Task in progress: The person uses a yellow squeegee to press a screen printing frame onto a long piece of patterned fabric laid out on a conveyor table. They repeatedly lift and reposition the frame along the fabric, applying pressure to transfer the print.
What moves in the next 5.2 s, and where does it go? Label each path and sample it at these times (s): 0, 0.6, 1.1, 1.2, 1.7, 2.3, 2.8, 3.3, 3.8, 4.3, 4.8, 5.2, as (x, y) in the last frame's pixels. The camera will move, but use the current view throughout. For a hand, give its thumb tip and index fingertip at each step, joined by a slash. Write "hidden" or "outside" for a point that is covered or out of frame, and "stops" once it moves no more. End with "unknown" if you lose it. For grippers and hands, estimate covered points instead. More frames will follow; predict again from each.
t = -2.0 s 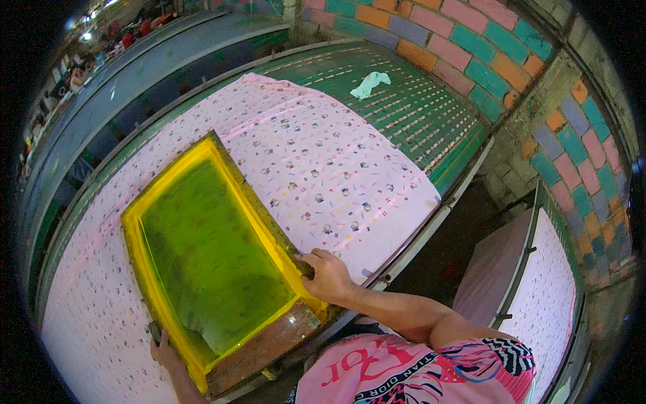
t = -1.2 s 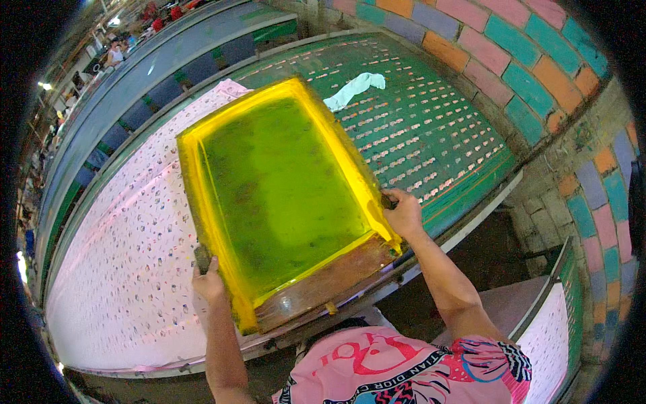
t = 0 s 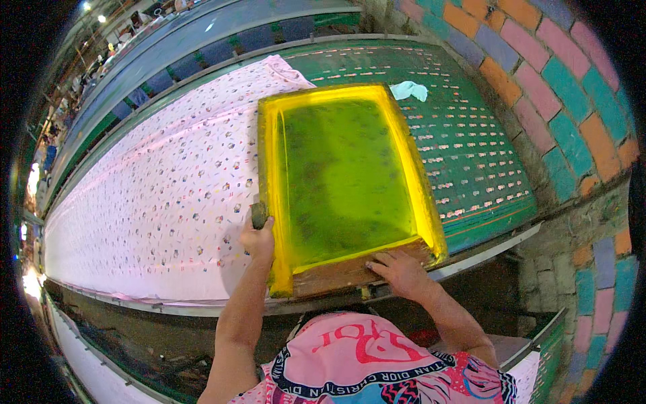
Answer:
yellow screen printing frame with green mesh: (343, 184) (345, 186) (342, 184) (340, 181) (336, 176) (337, 182) (342, 187) (350, 183) (339, 183) (346, 182) (391, 169) (431, 169)
wooden squeegee with yellow blade: (358, 271) (362, 267) (346, 188) (341, 170) (328, 109) (327, 117) (351, 208) (358, 268) (353, 270) (351, 271) (376, 258) (384, 215)
left hand: (272, 217)/(262, 215) (266, 213)/(267, 213) (261, 219)/(256, 211) (260, 222)/(255, 215) (257, 230)/(253, 222) (257, 229)/(253, 222) (261, 217)/(258, 210) (271, 208)/(262, 208) (265, 217)/(256, 218) (266, 221)/(255, 221) (283, 187)/(279, 183) (345, 124)/(342, 113)
right hand: (387, 281)/(371, 264) (374, 272)/(361, 261) (352, 193)/(340, 185) (344, 174)/(336, 167) (331, 113)/(322, 106) (331, 120)/(323, 118) (357, 211)/(349, 206) (359, 274)/(351, 258) (414, 235)/(415, 214) (447, 218)/(441, 205) (488, 233)/(479, 210) (472, 266)/(479, 249)

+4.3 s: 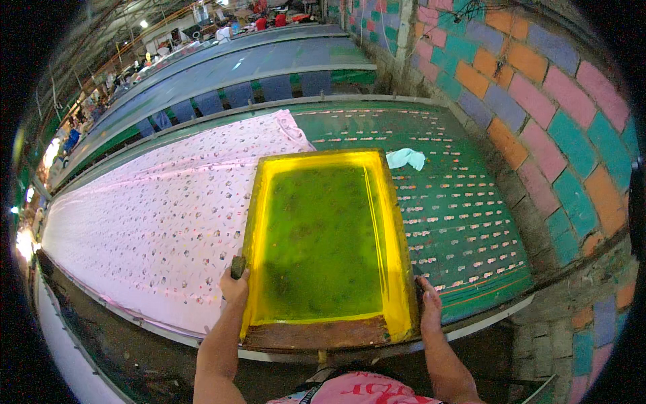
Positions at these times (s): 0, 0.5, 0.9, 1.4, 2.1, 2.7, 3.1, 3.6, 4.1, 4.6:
yellow screen printing frame with green mesh: (325, 247) (366, 241) (412, 242) (440, 263) (449, 304) (461, 320) (476, 327) (461, 358) (465, 352) (457, 357)
wooden squeegee with yellow blade: (315, 332) (334, 326) (352, 285) (373, 276) (390, 284) (410, 283) (434, 280) (438, 294) (444, 293) (427, 303)
left hand: (246, 271)/(238, 268) (265, 242)/(263, 238) (334, 189)/(333, 177) (406, 207)/(411, 202) (454, 243)/(462, 235) (481, 276)/(491, 273) (501, 287)/(509, 288) (499, 327)/(507, 332) (504, 327)/(513, 332) (499, 319)/(507, 321)
right hand: (424, 292)/(422, 278) (461, 312)/(457, 287) (443, 343)/(455, 325) (407, 379)/(427, 365) (355, 379)/(380, 380) (360, 339)/(373, 356) (371, 337)/(379, 354) (352, 320)/(350, 340) (368, 316)/(365, 337) (349, 342)/(344, 362)

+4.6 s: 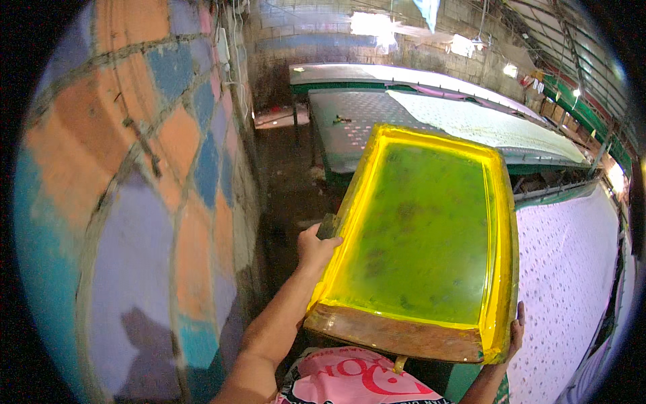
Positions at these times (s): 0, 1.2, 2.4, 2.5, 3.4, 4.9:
yellow screen printing frame with green mesh: (424, 240) (416, 199) (313, 108) (310, 107) (294, 93) (357, 89)
wooden squeegee with yellow blade: (394, 334) (383, 284) (300, 144) (298, 142) (296, 116) (363, 106)
left hand: (340, 239)/(330, 227) (338, 196)/(328, 185) (262, 120)/(260, 116) (260, 120)/(258, 116) (250, 110)/(240, 111) (314, 96)/(310, 95)
right hand: (515, 321)/(518, 301) (497, 286)/(499, 268) (365, 130)/(367, 127) (361, 128)/(363, 125) (335, 95)/(334, 93) (392, 92)/(389, 92)

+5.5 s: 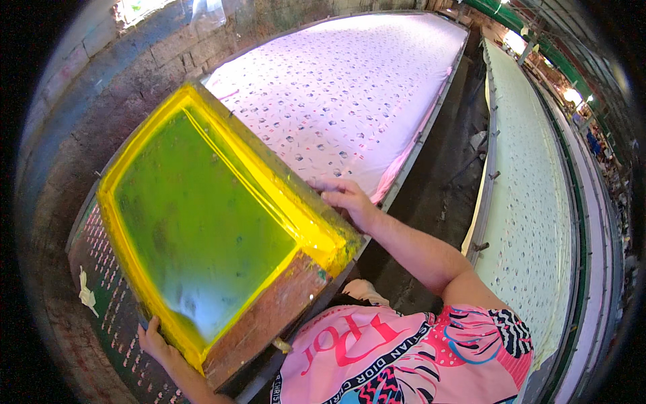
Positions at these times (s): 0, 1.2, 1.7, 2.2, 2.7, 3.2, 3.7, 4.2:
yellow screen printing frame with green mesh: (210, 230) (291, 162) (291, 170) (286, 178) (284, 175) (284, 175) (279, 175) (273, 171)
wooden squeegee with yellow blade: (268, 319) (349, 223) (348, 225) (352, 219) (348, 209) (327, 200) (248, 143) (225, 121)
left hand: (155, 319)/(146, 310) (239, 246)/(224, 244) (243, 251)/(229, 247) (250, 247)/(238, 248) (228, 232)/(232, 239) (226, 228)/(221, 225) (226, 237)/(219, 236) (228, 242)/(221, 242)
right hand: (323, 198)/(308, 186) (368, 137)/(360, 138) (365, 143)/(358, 143) (371, 210)/(357, 208) (358, 206)/(343, 209) (337, 199)/(323, 199) (255, 142)/(241, 145) (233, 117)/(219, 119)

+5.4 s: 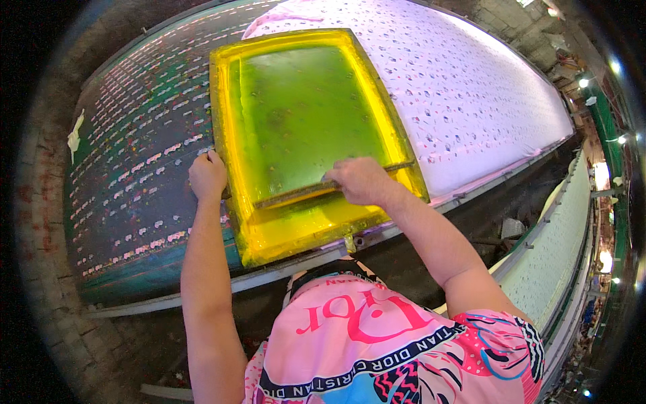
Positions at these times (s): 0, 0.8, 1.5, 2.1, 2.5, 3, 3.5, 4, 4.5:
yellow screen printing frame with green mesh: (308, 133) (319, 129) (315, 131) (380, 106) (443, 101) (472, 106) (459, 113) (470, 110) (473, 111)
wooden squeegee with yellow blade: (335, 185) (333, 226) (338, 231) (400, 194) (464, 170) (495, 169) (503, 163) (500, 158) (495, 152)
left hand: (212, 150)/(212, 159) (197, 159)/(195, 167) (196, 168)/(199, 179) (242, 128)/(249, 136) (360, 101)/(363, 109) (427, 111)/(433, 117) (425, 114)/(425, 121) (433, 108)/(427, 115) (439, 107)/(432, 113)
right hand: (347, 187)/(333, 180) (390, 187)/(390, 167) (402, 164)/(406, 155) (450, 130)/(450, 124) (488, 130)/(486, 124) (505, 139)/(503, 133) (511, 169)/(506, 161) (503, 159)/(496, 156) (498, 155)/(492, 149)

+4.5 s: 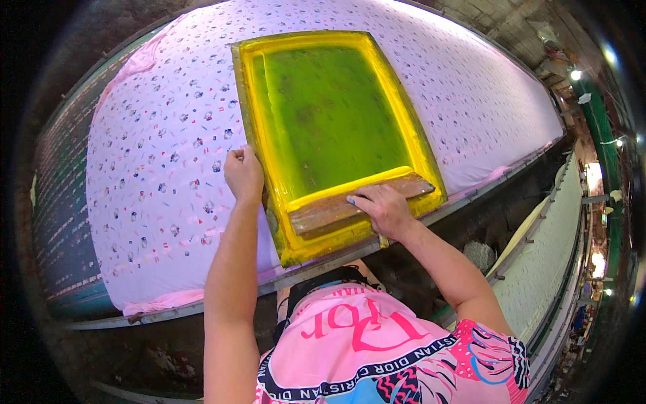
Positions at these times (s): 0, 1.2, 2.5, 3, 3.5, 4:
yellow screen printing frame with green mesh: (331, 133) (323, 124) (337, 135) (328, 134) (345, 128) (339, 131)
wooden squeegee with yellow blade: (361, 203) (312, 44) (369, 197) (374, 219) (364, 223) (367, 227)
left hand: (247, 147)/(246, 155) (234, 165)/(235, 174) (241, 148)/(237, 157) (230, 151)/(224, 161) (219, 158)/(212, 172) (217, 168)/(215, 180)
right hand: (368, 207)/(353, 198) (317, 44)/(302, 39) (371, 198)/(358, 194) (374, 239)/(368, 217) (419, 167)/(421, 150) (418, 162)/(422, 152)

